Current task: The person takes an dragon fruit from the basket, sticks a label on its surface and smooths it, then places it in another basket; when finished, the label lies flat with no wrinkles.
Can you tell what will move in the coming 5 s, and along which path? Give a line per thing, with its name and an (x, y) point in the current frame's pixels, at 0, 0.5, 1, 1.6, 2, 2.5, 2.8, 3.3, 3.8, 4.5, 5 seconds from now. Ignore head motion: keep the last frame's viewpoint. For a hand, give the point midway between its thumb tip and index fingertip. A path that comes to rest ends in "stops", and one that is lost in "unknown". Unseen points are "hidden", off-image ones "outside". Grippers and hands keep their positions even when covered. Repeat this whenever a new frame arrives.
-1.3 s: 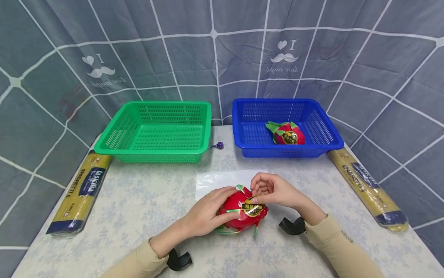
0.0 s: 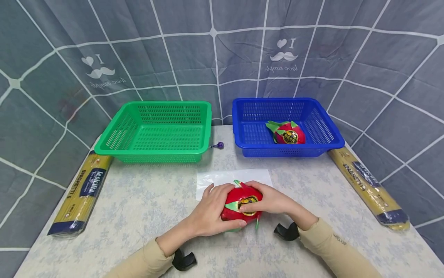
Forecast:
left hand: (238, 203) (243, 198) (245, 202) (237, 190) (243, 201) (244, 204) (243, 201) (239, 193) (238, 192) (243, 206) (237, 202)
right hand: (239, 196) (239, 194) (241, 190) (238, 197) (240, 192) (238, 195) (239, 192) (241, 189) (240, 203) (247, 202) (246, 200)

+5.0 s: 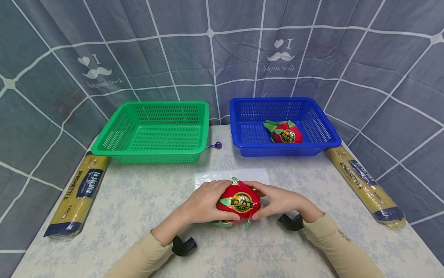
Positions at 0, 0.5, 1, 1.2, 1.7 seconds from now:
red dragon fruit with green tips: (237, 202) (234, 202) (254, 196) (268, 167) (268, 121)
black and gold sticker label: (241, 202) (239, 200) (264, 185) (285, 158) (275, 117)
left hand: (235, 202) (231, 197) (219, 165) (221, 152) (235, 143)
right hand: (244, 199) (239, 194) (262, 183) (282, 156) (276, 114)

